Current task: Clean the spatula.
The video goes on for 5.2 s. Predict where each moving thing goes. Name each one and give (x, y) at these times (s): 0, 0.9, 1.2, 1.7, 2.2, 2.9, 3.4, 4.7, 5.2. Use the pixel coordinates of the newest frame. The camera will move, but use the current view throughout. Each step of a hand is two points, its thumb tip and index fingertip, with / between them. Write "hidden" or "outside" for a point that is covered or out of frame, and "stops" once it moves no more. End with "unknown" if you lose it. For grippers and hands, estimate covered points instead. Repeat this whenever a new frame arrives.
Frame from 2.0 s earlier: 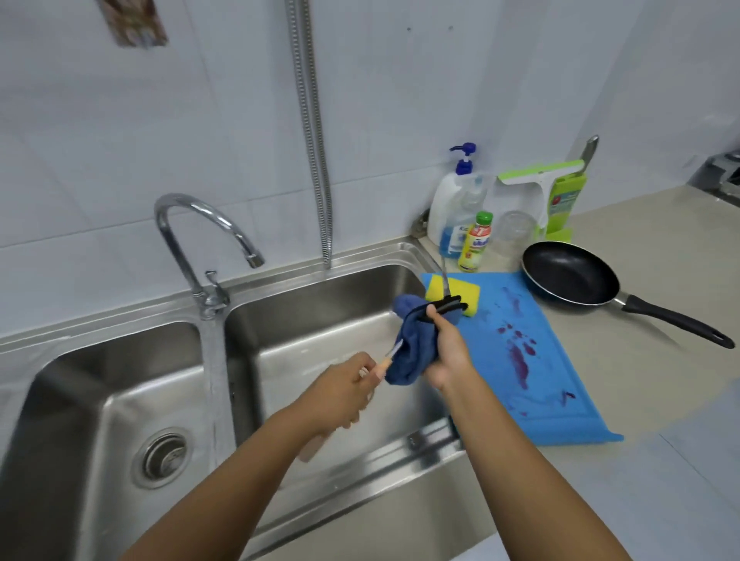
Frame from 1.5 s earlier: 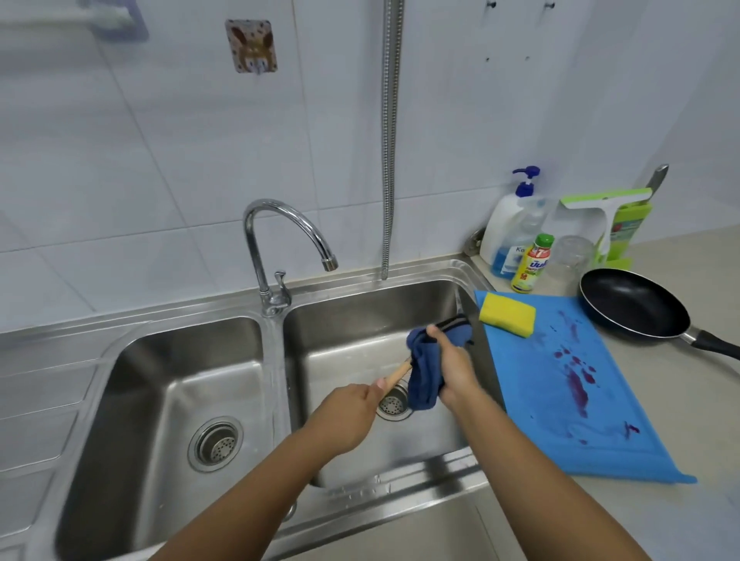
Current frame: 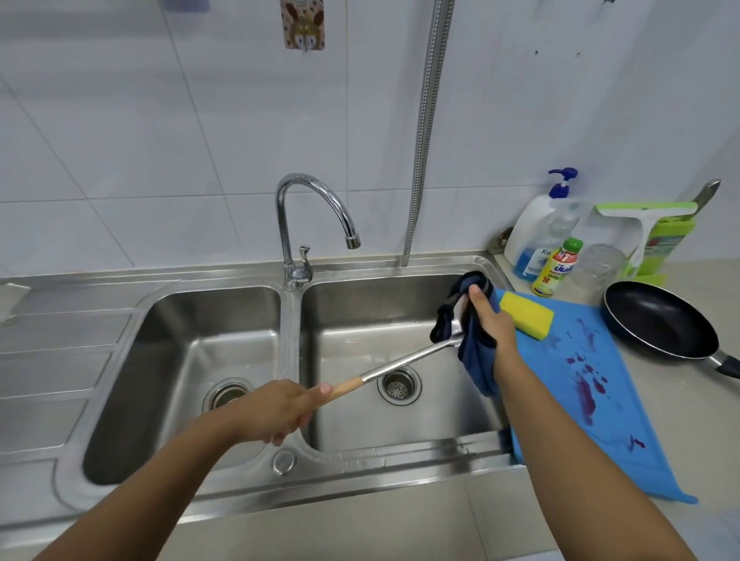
metal spatula with wooden handle: (376, 372) (421, 357) (415, 372) (387, 342) (393, 348) (403, 367) (395, 344) (381, 363) (366, 376)
dark blue cloth: (475, 338) (504, 345) (500, 324) (469, 322) (543, 348) (491, 358) (503, 336) (503, 369) (492, 382)
left hand: (333, 382)/(303, 423) (380, 358)/(335, 379) (371, 375)/(328, 398) (353, 353)/(325, 377) (355, 361)/(316, 394) (361, 370)/(338, 413) (368, 354)/(359, 363) (357, 368)/(343, 372) (347, 375)/(327, 392)
right hand: (472, 288)/(467, 308) (463, 289)/(474, 307) (512, 278)/(504, 300) (457, 335)/(454, 317) (481, 315)/(484, 312) (506, 292)/(497, 309) (541, 273)/(536, 287) (443, 353)/(426, 333) (443, 390)/(423, 375)

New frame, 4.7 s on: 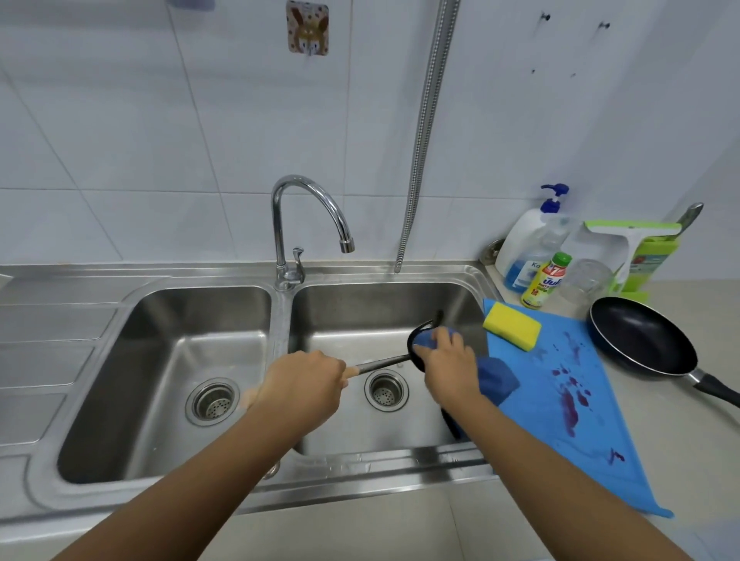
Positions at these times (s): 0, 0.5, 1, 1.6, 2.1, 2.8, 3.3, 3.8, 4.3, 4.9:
metal spatula with wooden handle: (370, 367) (355, 379) (361, 376) (368, 371) (356, 357) (484, 351) (598, 405) (674, 402) outside outside
dark blue cloth: (490, 377) (480, 390) (427, 380) (486, 362) (386, 399) (620, 415) (693, 469) (669, 431) stops
left hand: (346, 371)/(332, 374) (336, 378)/(315, 394) (335, 376)/(317, 388) (336, 379)/(333, 378) (339, 361)/(328, 374) (447, 366)/(447, 373) (568, 424)/(563, 439) (644, 414)/(645, 426) outside outside
right hand: (432, 359)/(416, 339) (430, 397)/(411, 381) (416, 336)/(421, 313) (513, 316)/(516, 332) (373, 347)/(377, 329) (641, 357)/(648, 348) (683, 424)/(683, 405) outside/(726, 419) outside outside

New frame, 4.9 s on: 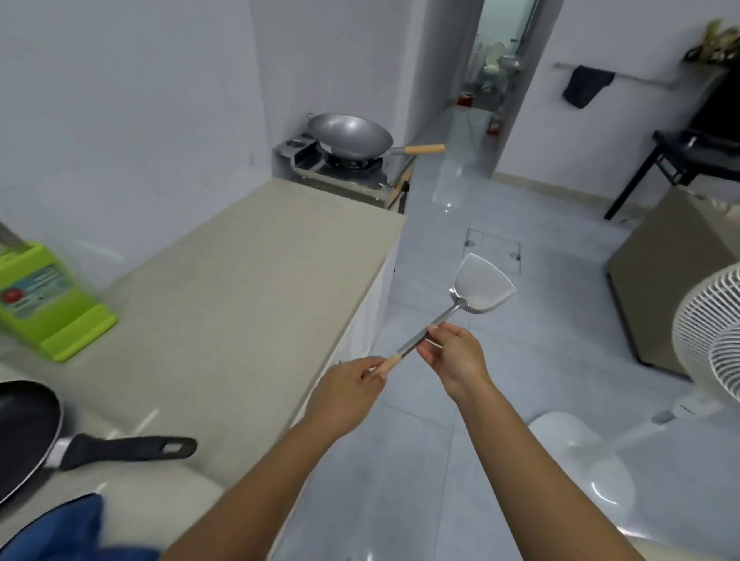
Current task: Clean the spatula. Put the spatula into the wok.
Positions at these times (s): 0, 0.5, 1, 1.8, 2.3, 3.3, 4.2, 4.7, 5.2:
metal spatula with wooden handle: (416, 339) (429, 241) (428, 170) (394, 138) (382, 149) (391, 156) hidden hidden hidden
left hand: (381, 369)/(393, 363) (407, 256)/(414, 255) (417, 179)/(423, 178) (406, 147)/(403, 151) (397, 150)/(399, 154) (371, 152)/(358, 160) (335, 253)/(316, 267) (292, 340)/(267, 367) (103, 509)/outside
right hand: (431, 329)/(430, 327) (437, 235)/(437, 235) (434, 162)/(435, 162) (387, 129)/(391, 125) (369, 139)/(369, 141) (365, 141)/(356, 136) (327, 224)/(307, 225) (267, 295)/(235, 299) (101, 452)/(42, 471)

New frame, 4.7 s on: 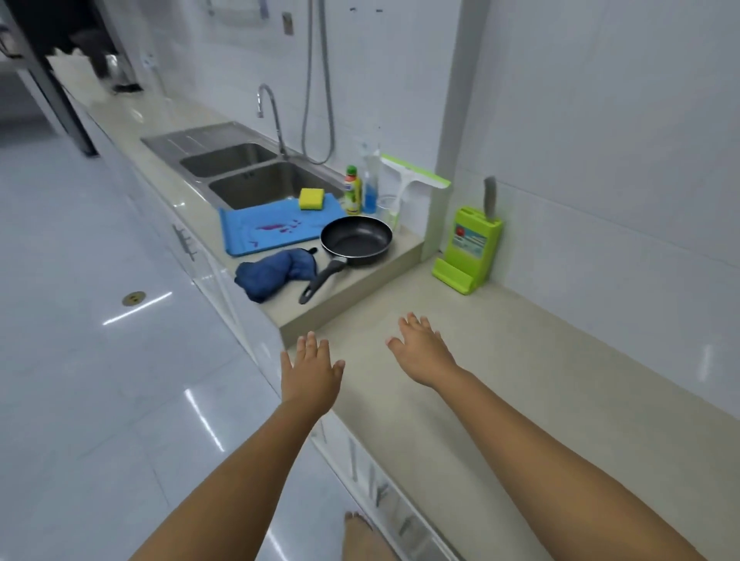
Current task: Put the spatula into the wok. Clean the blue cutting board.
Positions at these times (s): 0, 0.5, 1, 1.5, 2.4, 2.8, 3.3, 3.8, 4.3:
blue cutting board: (281, 223) (281, 223) (281, 223) (278, 231) (264, 222) (256, 216) (255, 191) (265, 187) (273, 187)
yellow sponge: (311, 198) (311, 198) (311, 198) (311, 198) (312, 193) (314, 199) (300, 182) stops
left hand: (339, 356)/(323, 334) (272, 253)/(260, 240) (220, 219)/(213, 211) (229, 215)/(221, 206) (215, 195)/(213, 200) (213, 185)/(212, 192) (217, 156)/(217, 163) (237, 155)/(239, 159) (250, 156)/(252, 159)
right hand: (391, 336)/(401, 317) (295, 247)/(305, 236) (273, 212)/(290, 209) (297, 197)/(316, 196) (303, 193)/(318, 194) (306, 197)/(317, 204) (287, 175)/(291, 185) (290, 178)/(297, 187) (296, 177)/(301, 187)

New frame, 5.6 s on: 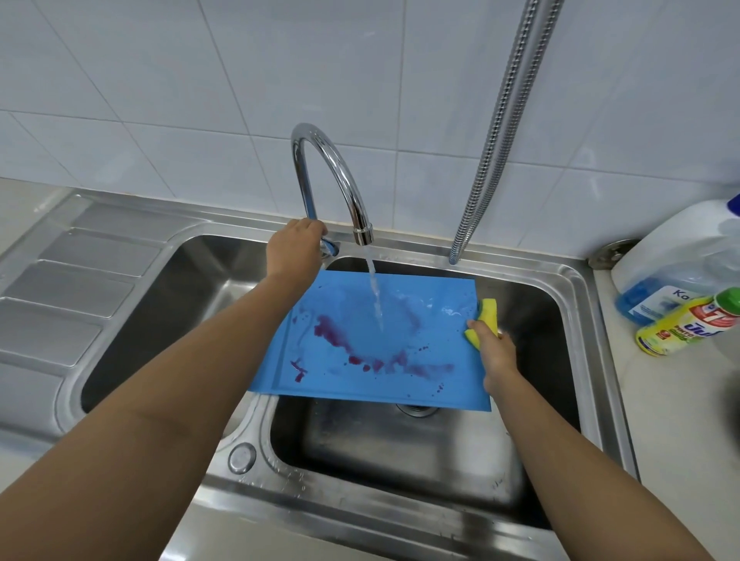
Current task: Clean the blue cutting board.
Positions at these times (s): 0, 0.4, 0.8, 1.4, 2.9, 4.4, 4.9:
blue cutting board: (376, 339) (375, 339) (377, 339) (373, 337) (355, 326) (356, 327) (349, 328)
yellow sponge: (484, 322) (484, 322) (485, 321) (484, 322) (436, 340) (308, 315) (410, 335)
left hand: (305, 237)/(319, 226) (308, 227)/(326, 216) (314, 229)/(326, 217) (268, 307)/(262, 324) (252, 313)/(254, 333) (249, 310)/(267, 338) (249, 310)/(267, 341)
right hand: (468, 321)/(477, 333) (469, 321)/(478, 332) (470, 319)/(479, 332) (467, 320)/(476, 333) (431, 359)/(444, 329) (305, 339)/(307, 317) (387, 363)/(397, 338)

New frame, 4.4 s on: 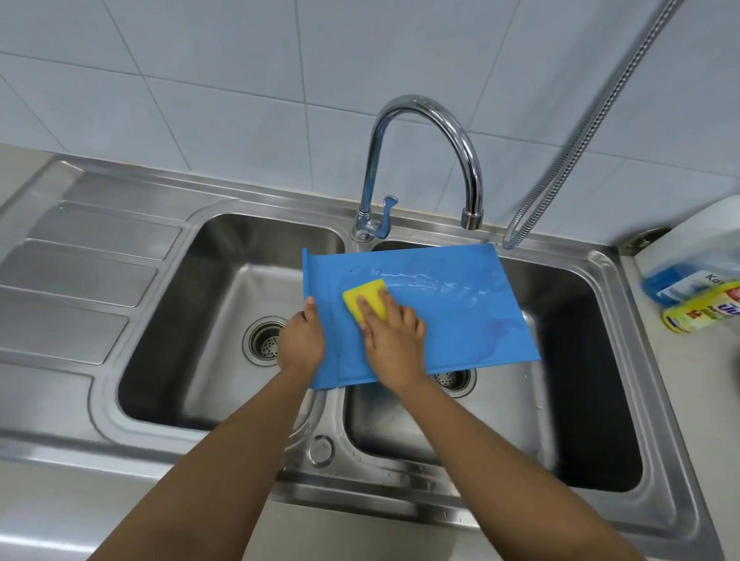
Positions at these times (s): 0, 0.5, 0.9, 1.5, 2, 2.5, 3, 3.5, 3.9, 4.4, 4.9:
yellow sponge: (367, 301) (470, 319) (393, 292) (355, 306) (470, 287) (444, 246) (353, 299) (442, 323) (468, 303) (360, 306) (401, 289)
right hand: (366, 326)/(363, 303) (448, 348)/(456, 322) (394, 315)/(387, 290) (350, 342)/(347, 307) (454, 310)/(463, 282) (446, 269)/(443, 243) (352, 339)/(347, 305) (427, 361)/(431, 326) (464, 334)/(464, 308) (364, 341)/(354, 310) (398, 322)/(394, 294)

